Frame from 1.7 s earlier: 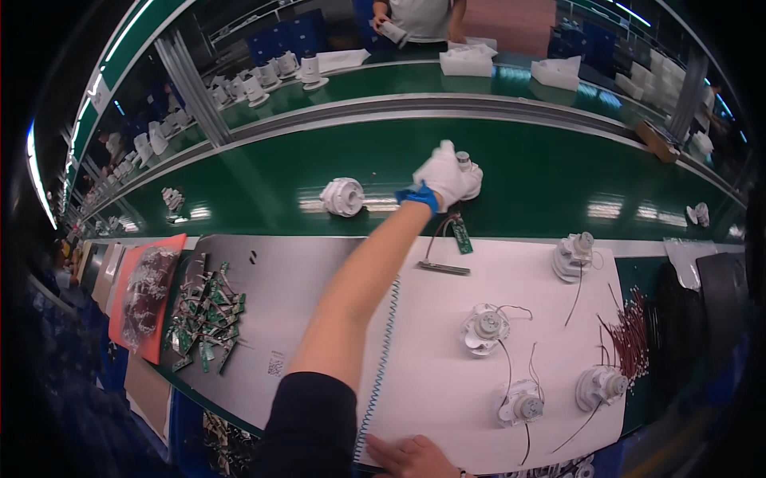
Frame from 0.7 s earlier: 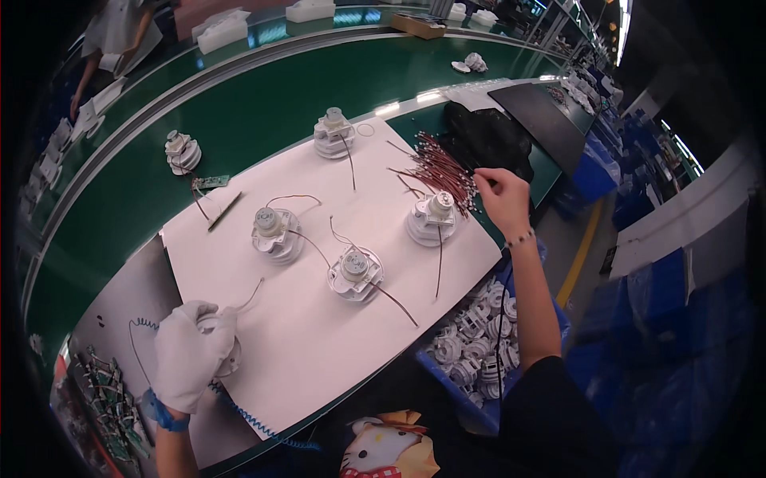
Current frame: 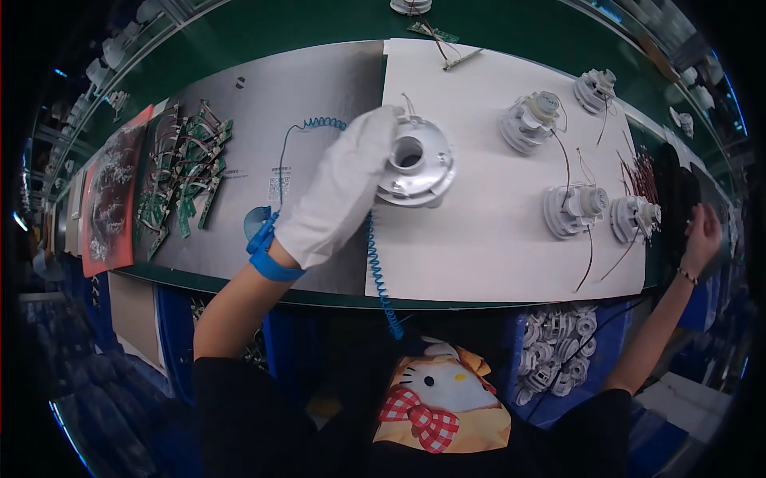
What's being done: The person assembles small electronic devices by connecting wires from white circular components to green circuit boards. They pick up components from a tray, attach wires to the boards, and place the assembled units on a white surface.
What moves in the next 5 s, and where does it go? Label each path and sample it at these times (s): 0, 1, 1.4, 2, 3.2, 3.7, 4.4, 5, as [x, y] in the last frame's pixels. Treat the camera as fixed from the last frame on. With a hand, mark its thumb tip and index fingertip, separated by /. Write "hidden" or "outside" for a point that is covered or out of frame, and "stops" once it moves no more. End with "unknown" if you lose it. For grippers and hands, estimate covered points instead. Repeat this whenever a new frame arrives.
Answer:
white round motor assembly: [414, 161] [435, 173] [446, 203] [446, 203] [462, 176] stops
grey metal sheet: [275, 173] [275, 173] [275, 173] [275, 173] [275, 173] [275, 173] [275, 173] [246, 134]
left hand: [394, 134]/[396, 116] [428, 218]/[453, 196] [414, 274]/[429, 259] [454, 297]/[464, 281] [468, 202]/[478, 148] [473, 206]/[487, 152] [478, 206]/[487, 157] [369, 175]/[341, 141]
right hand: [698, 206]/[700, 202] [517, 241]/[510, 230] [521, 246]/[515, 238] [463, 303]/[466, 295] [478, 195]/[473, 202] [475, 204]/[469, 206] [480, 201]/[474, 206] [482, 201]/[477, 199]

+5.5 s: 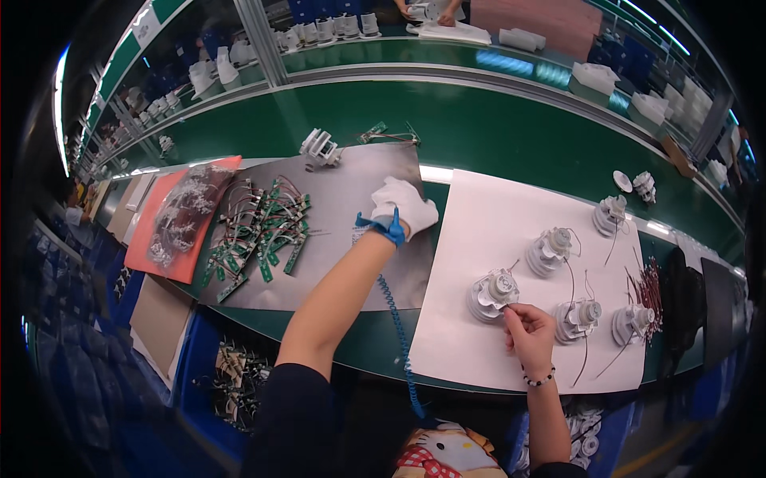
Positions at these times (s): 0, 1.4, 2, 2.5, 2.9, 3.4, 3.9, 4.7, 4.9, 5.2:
grey metal sheet: [326, 227] [342, 263] stops
wired pair of green circuit boards: hidden hidden hidden [289, 270] [398, 298] [392, 308] [404, 295] [436, 325] stops
left hand: [425, 198]/[400, 197] [436, 244]/[430, 235] [468, 295]/[476, 257] [295, 277]/[281, 277] [410, 314]/[411, 305] [361, 262]/[372, 240] [423, 305]/[393, 304] [443, 343]/[433, 346] [442, 345]/[432, 349] [448, 343]/[439, 347]
right hand: [505, 310]/[502, 308] [502, 312]/[499, 308] [507, 343]/[505, 337] [500, 367]/[498, 369] [501, 361]/[496, 367] [503, 372]/[501, 377] [476, 367]/[471, 364] [466, 357]/[465, 356] [467, 349]/[469, 348] [469, 348]/[471, 346]

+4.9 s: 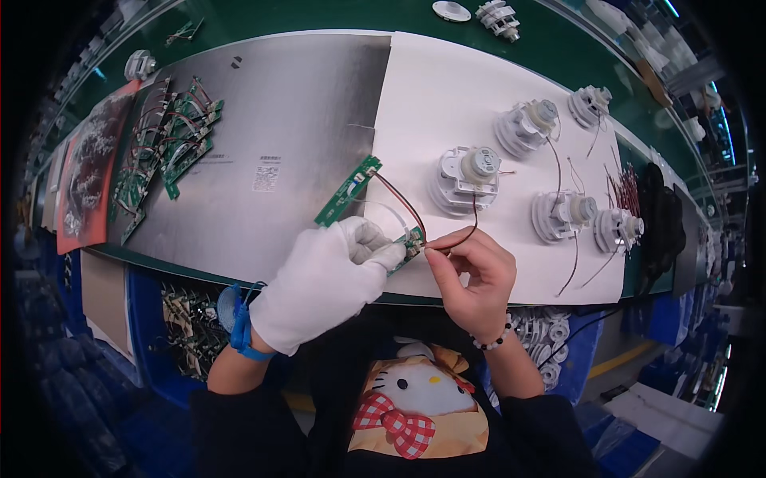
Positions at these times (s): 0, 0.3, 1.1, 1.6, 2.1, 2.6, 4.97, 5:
red and black connector wire: [470, 231] [472, 235] [490, 237] [498, 238] [478, 245] [443, 235] [448, 226] [448, 226]
wired pair of green circuit boards: [381, 219] [380, 220] [399, 217] [403, 227] [396, 252] [353, 231] [348, 235] [348, 235]
white round motor assembly: [498, 18] [498, 18] [498, 18] [498, 18] [498, 18] [498, 18] [286, 6] [289, 7]
left hand: [396, 251]/[384, 256] [406, 248]/[392, 254] [419, 265]/[412, 261] [423, 267]/[421, 253] [410, 287]/[411, 273] [362, 245]/[361, 233] outside outside
right hand: [431, 253]/[433, 252] [433, 252]/[435, 248] [451, 245]/[455, 238] [454, 256]/[465, 238] [449, 268]/[434, 263] [453, 261]/[445, 253] [442, 262]/[446, 262] [448, 261]/[451, 262]

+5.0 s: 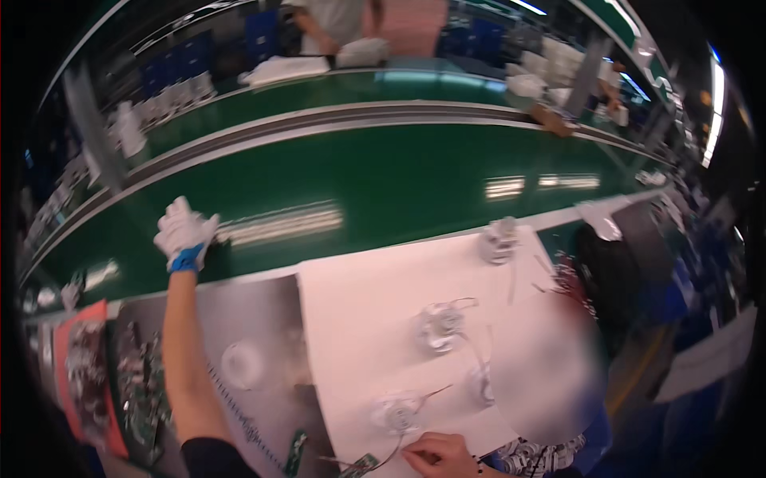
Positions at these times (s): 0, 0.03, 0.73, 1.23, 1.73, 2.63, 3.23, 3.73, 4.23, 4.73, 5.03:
red and black connector wire: [395, 449] [395, 449] [395, 449] [395, 449] [395, 449] [395, 449] [377, 470] [370, 458] [373, 455] hidden hidden
white round motor assembly: [197, 233] [200, 232] [394, 338] [591, 433] [513, 429] hidden hidden hidden hidden hidden hidden
left hand: [211, 221]/[184, 207] [214, 219]/[183, 207] [379, 287]/[386, 286] outside/[451, 417] [226, 426]/[226, 381] outside/[338, 474] outside outside outside/[339, 477] outside outside
right hand: [406, 454]/[409, 454] [410, 453]/[412, 453] [410, 463]/[417, 451] [572, 441]/[631, 413] [504, 438]/[524, 420] [439, 350]/[415, 353] [418, 366]/[392, 376] [421, 343]/[408, 337] [405, 395]/[396, 383] [364, 477]/[366, 474] [367, 474]/[368, 474]

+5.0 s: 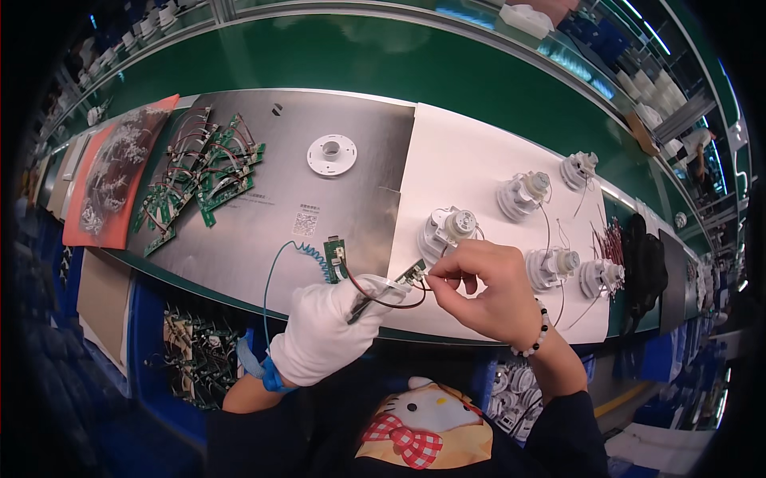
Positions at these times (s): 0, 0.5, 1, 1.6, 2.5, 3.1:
white round motor assembly: [449, 234] [449, 234] [449, 234] [426, 81] [474, 84] [474, 84]
red and black connector wire: hidden hidden hidden [410, 112] [449, 83] [449, 83]
wired pair of green circuit boards: [373, 271] [376, 277] [382, 278] [412, 202] [411, 83] [411, 83]
white round motor assembly: [523, 196] [523, 196] [523, 196] [523, 196] [523, 196] [482, 233]
left hand: [387, 299]/[390, 286] [385, 308]/[395, 300] [388, 300]/[392, 292] [306, 269]/[297, 242] [313, 273]/[306, 242] [300, 220]/[295, 197]
right hand: [437, 282]/[440, 280] [432, 285]/[436, 279] [439, 297]/[445, 250] [414, 113]/[426, 71] [526, 191]/[528, 152] [480, 229]/[508, 221]

